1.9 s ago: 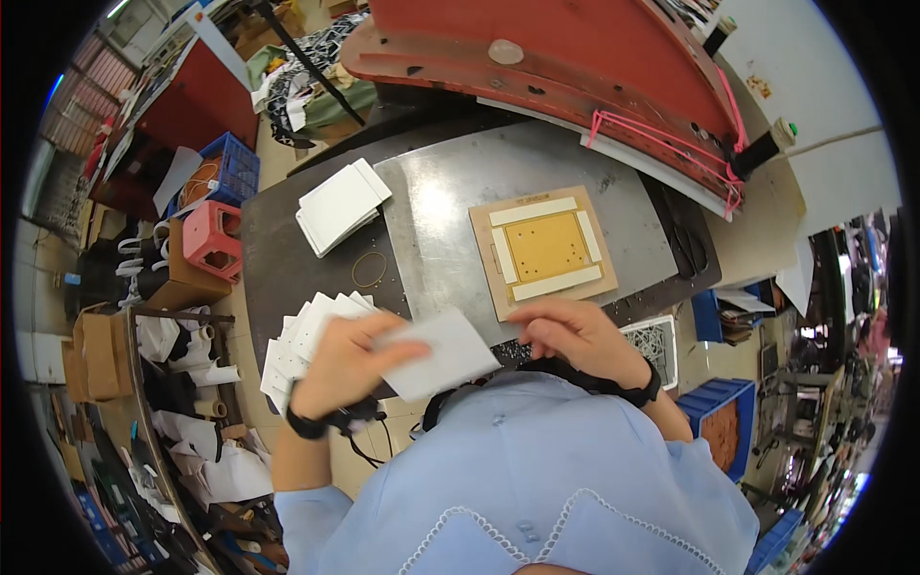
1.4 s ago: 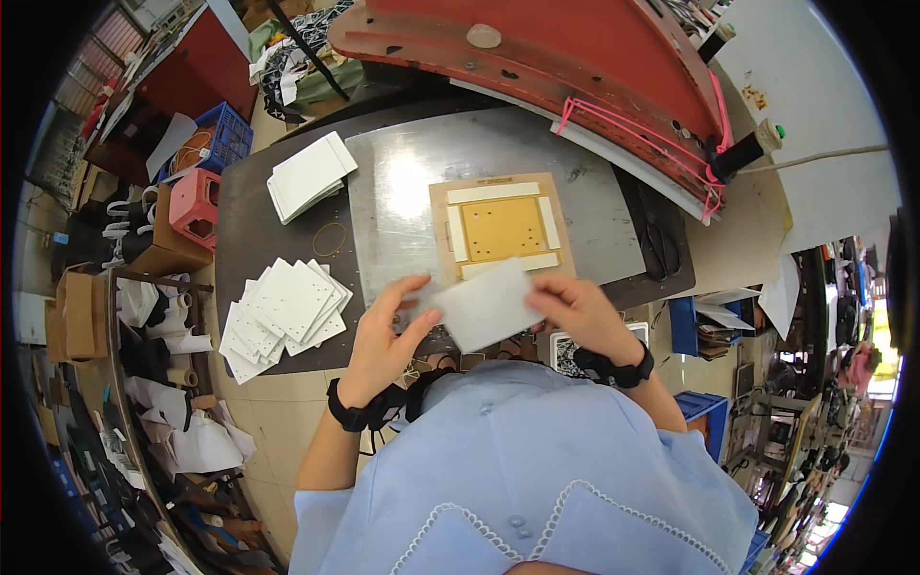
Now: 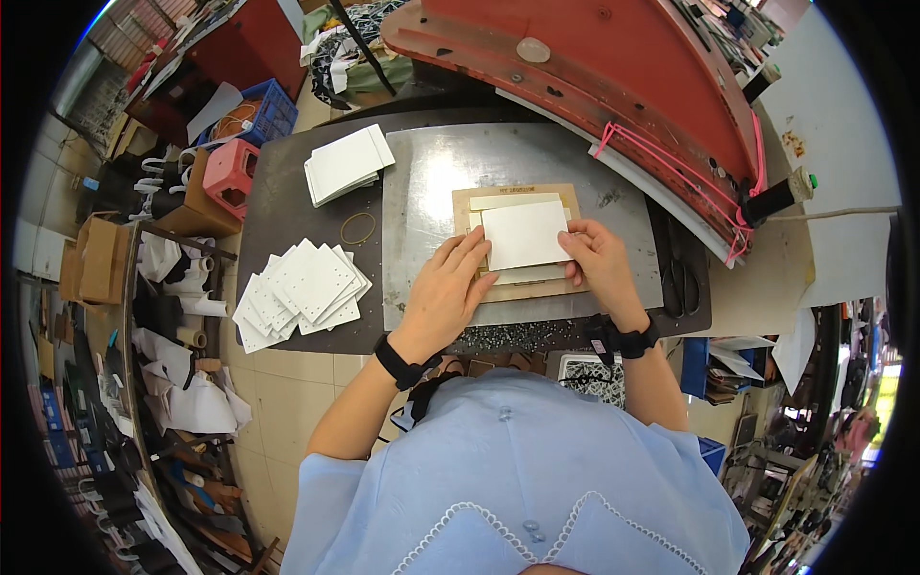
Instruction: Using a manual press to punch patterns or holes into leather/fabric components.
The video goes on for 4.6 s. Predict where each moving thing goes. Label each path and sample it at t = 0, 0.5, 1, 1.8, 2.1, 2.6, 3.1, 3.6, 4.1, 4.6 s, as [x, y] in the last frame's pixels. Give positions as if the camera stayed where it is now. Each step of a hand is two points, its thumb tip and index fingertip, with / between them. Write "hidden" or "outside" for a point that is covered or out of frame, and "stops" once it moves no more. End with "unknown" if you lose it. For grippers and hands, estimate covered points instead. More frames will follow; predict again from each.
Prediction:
red press swing head: [604, 69] [604, 69] [604, 69] [607, 71] [606, 69] [614, 132] [554, 142] [549, 151] [551, 150] [611, 130]
left hand: [490, 277]/[487, 244] [495, 264]/[496, 231] [491, 268]/[493, 231] [474, 324]/[476, 315] [517, 353]/[523, 347] [622, 381]/[639, 274] [279, 372]/[437, 292] [374, 357]/[418, 327] [296, 414]/[430, 327] [598, 383]/[632, 301]
right hand: [562, 233]/[560, 234] [556, 241]/[565, 235] [547, 266]/[549, 239] [770, 168]/[781, 162] [767, 192]/[782, 180] [780, 289]/[815, 249] [808, 236]/[782, 189] [776, 238]/[750, 229] [790, 225]/[758, 194] [811, 228]/[806, 202]

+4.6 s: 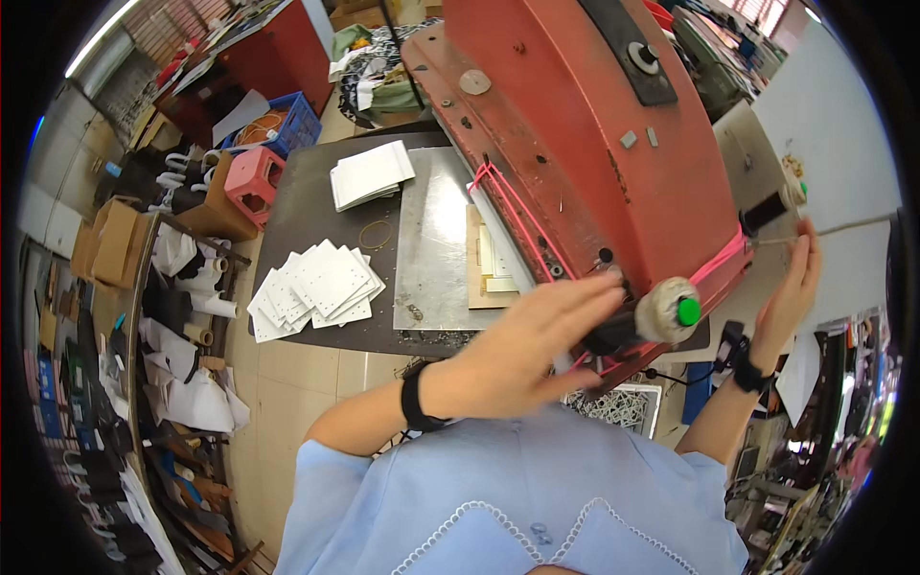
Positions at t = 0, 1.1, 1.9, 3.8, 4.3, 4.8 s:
red press swing head: [611, 151] [617, 101] stops
white leather sheet with black reverse: [500, 259] [532, 228] [351, 271] stops
white leather sheet with black reverse: [368, 172] [368, 172] [368, 172] [531, 249] [527, 248] [523, 248]
left hand: [590, 376]/[620, 292] [507, 247]/[521, 231] [348, 285]/[335, 250] [495, 274]/[500, 250] [498, 275]/[498, 247] [445, 275]/[449, 266]
right hand: [802, 239]/[798, 217] [558, 265]/[562, 245] [687, 305]/[691, 298] [562, 253]/[562, 258] [560, 268]/[561, 248] [759, 203]/[774, 196]

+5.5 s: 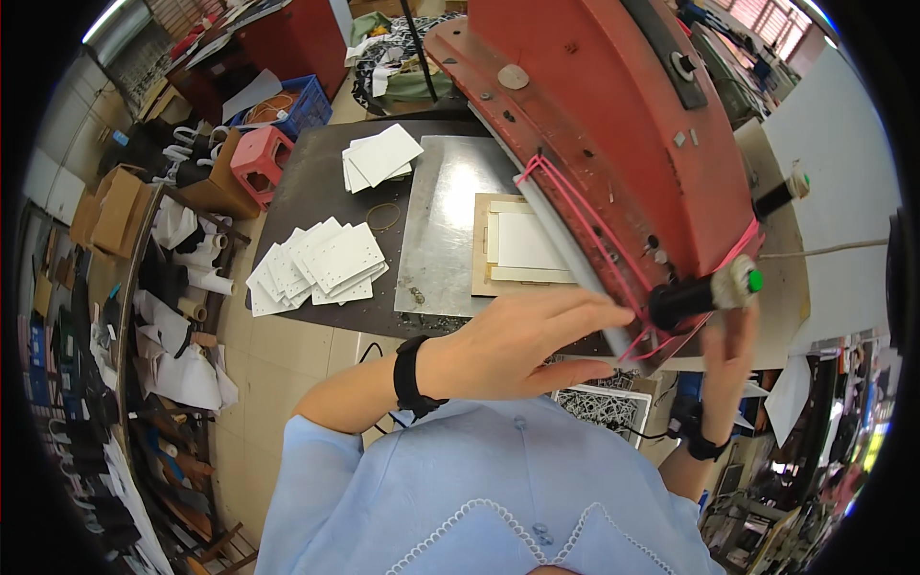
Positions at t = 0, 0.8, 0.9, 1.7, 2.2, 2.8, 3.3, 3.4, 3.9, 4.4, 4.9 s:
red press swing head: [632, 151] [556, 169] [551, 175] [585, 176] [636, 160] [627, 105] stops
white leather sheet with black reverse: [528, 241] [528, 241] [528, 241] [528, 241] [528, 241] [542, 227] [479, 158] [404, 131] [359, 249] [347, 244] [347, 244]
white leather sheet with black reverse: [385, 154] [385, 154] [385, 154] [385, 154] [385, 154] [385, 154] [385, 154] [385, 154] [385, 154] [389, 151] [373, 127]
thin white offcut frame: hidden hidden hidden hidden hidden hidden [527, 237] [529, 234] [644, 378] hidden hidden
left hand: [592, 379]/[626, 308] [337, 259]/[404, 241] [336, 268]/[397, 253] [454, 365]/[502, 253] [533, 311]/[542, 280] [527, 252]/[533, 233] [462, 187]/[464, 176] [399, 172]/[400, 152] [372, 221]/[360, 190] [382, 180]/[368, 162] [363, 150]/[361, 136]
right hand: [717, 318]/[747, 275] [778, 250]/[753, 235] [770, 255]/[747, 250] [803, 237]/[777, 207] [781, 300]/[729, 239] [671, 258]/[676, 239] [543, 262]/[543, 251] [553, 264]/[552, 253] [660, 401]/[664, 392] [633, 441]/[635, 434] [607, 347]/[603, 326]

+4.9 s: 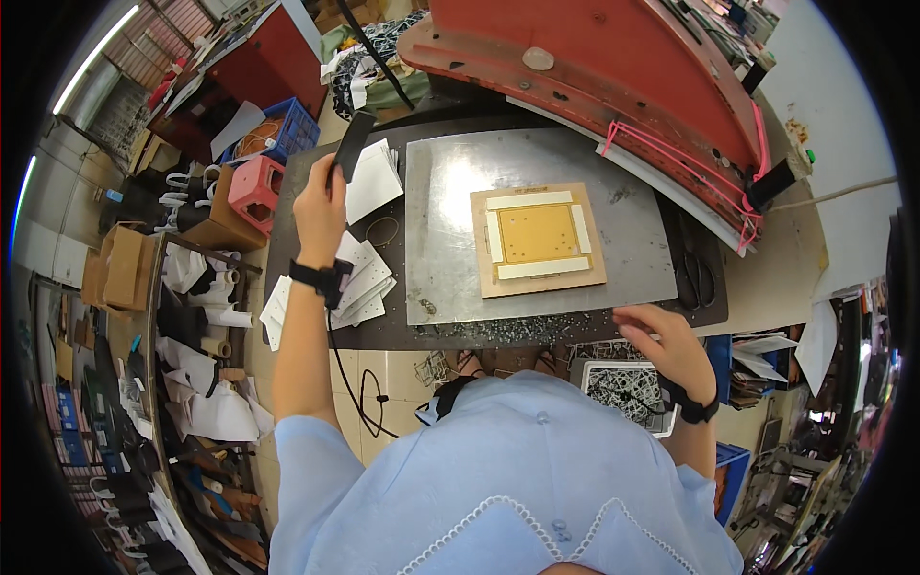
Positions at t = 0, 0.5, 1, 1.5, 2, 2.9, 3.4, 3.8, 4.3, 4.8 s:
red press swing head: [611, 78] [611, 78] [611, 78] [611, 78] [611, 78] [616, 73] [620, 131] [572, 150] [555, 166] [560, 162]
white leather sheet with black reverse: [352, 147] [537, 270] [539, 233] [538, 232] [538, 231] [539, 234] [539, 234] hidden hidden hidden
left hand: [346, 172]/[341, 158] [504, 319]/[507, 298] [507, 264]/[509, 241] [511, 262]/[513, 240] [509, 261]/[511, 239] [533, 344]/[534, 328] [647, 381]/[665, 260] [368, 306]/[464, 230] [385, 322]/[431, 297] [384, 355]/[471, 287]
right hand: [627, 332]/[620, 310] [575, 273]/[571, 274] [572, 236]/[571, 238] [573, 236]/[574, 238] [575, 252]/[565, 233] [757, 188]/[775, 174] [807, 222]/[815, 197] [816, 201]/[786, 162] [780, 212]/[757, 202] [808, 191]/[767, 160]

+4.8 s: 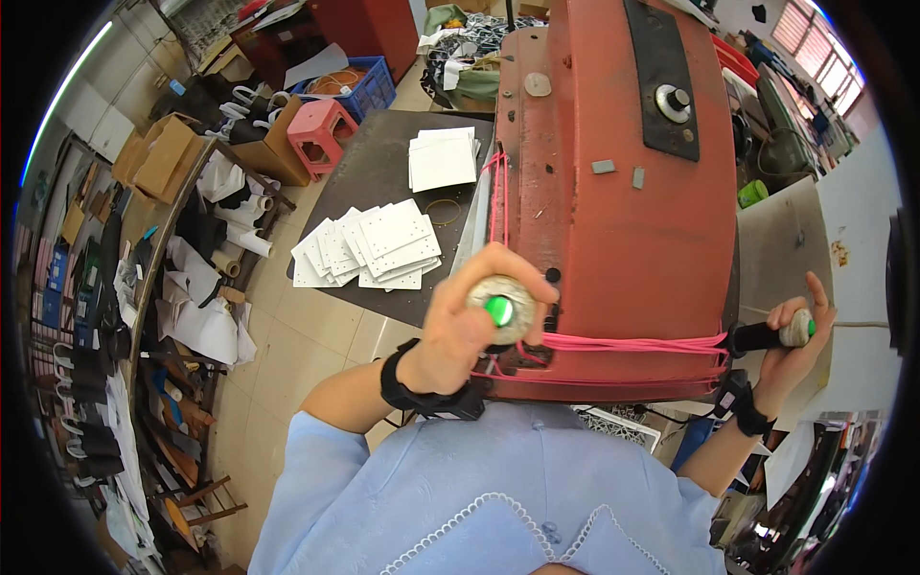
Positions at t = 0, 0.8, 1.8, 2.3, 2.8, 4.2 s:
red press swing head: [632, 208] [718, 182] [590, 62] stops
white leather sheet with black reverse: hidden [605, 266] [581, 218] [407, 218] [394, 236] [361, 260]
stack of punched white sheets: [365, 247] [365, 247] [365, 247] [365, 247] [365, 247] [338, 254]
thin white offcut frame: hidden hidden [582, 273] [577, 261] [662, 367] hidden
left hand: [471, 321]/[543, 289] [580, 282]/[587, 254] [558, 225]/[568, 215] [383, 235]/[394, 209] [370, 264]/[354, 245] [308, 248]/[314, 245]
right hand: [833, 310]/[807, 271] [822, 335]/[799, 291] [604, 260]/[612, 236] [596, 276]/[596, 265] [702, 388]/[702, 381] [361, 275]/[386, 233]

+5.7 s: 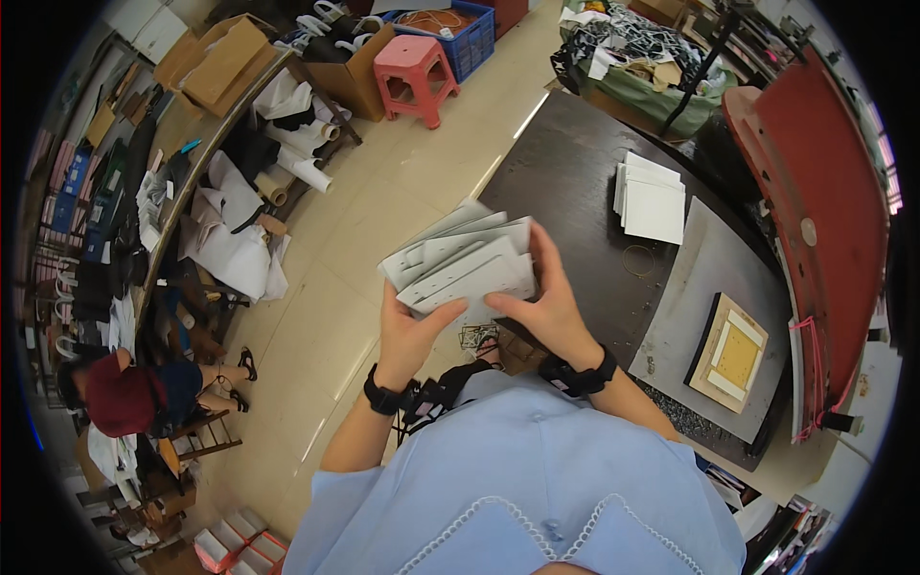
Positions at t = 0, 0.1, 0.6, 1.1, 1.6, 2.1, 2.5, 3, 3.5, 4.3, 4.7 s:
stack of punched white sheets: [460, 260] [500, 254] [566, 259] [566, 269] [570, 261] [569, 261] [563, 260] [567, 261] [564, 258] [557, 158] [576, 122]
left hand: [462, 307]/[428, 258] [493, 300]/[455, 236] [558, 301]/[542, 208] [560, 299]/[557, 228] [560, 282]/[556, 223] [562, 288]/[551, 211] [563, 289]/[546, 203] [560, 290]/[552, 213] [546, 234]/[551, 208] [560, 178]/[532, 137] [572, 122]/[549, 78]
right hand: [489, 302]/[524, 221] [519, 294]/[570, 204] [602, 261]/[615, 232] [599, 240]/[598, 230] [626, 229]/[607, 225] [616, 266]/[620, 249] [610, 252]/[606, 234] [609, 280]/[624, 262] [598, 235]/[591, 222] [628, 311]/[622, 289] [701, 412]/[692, 403]

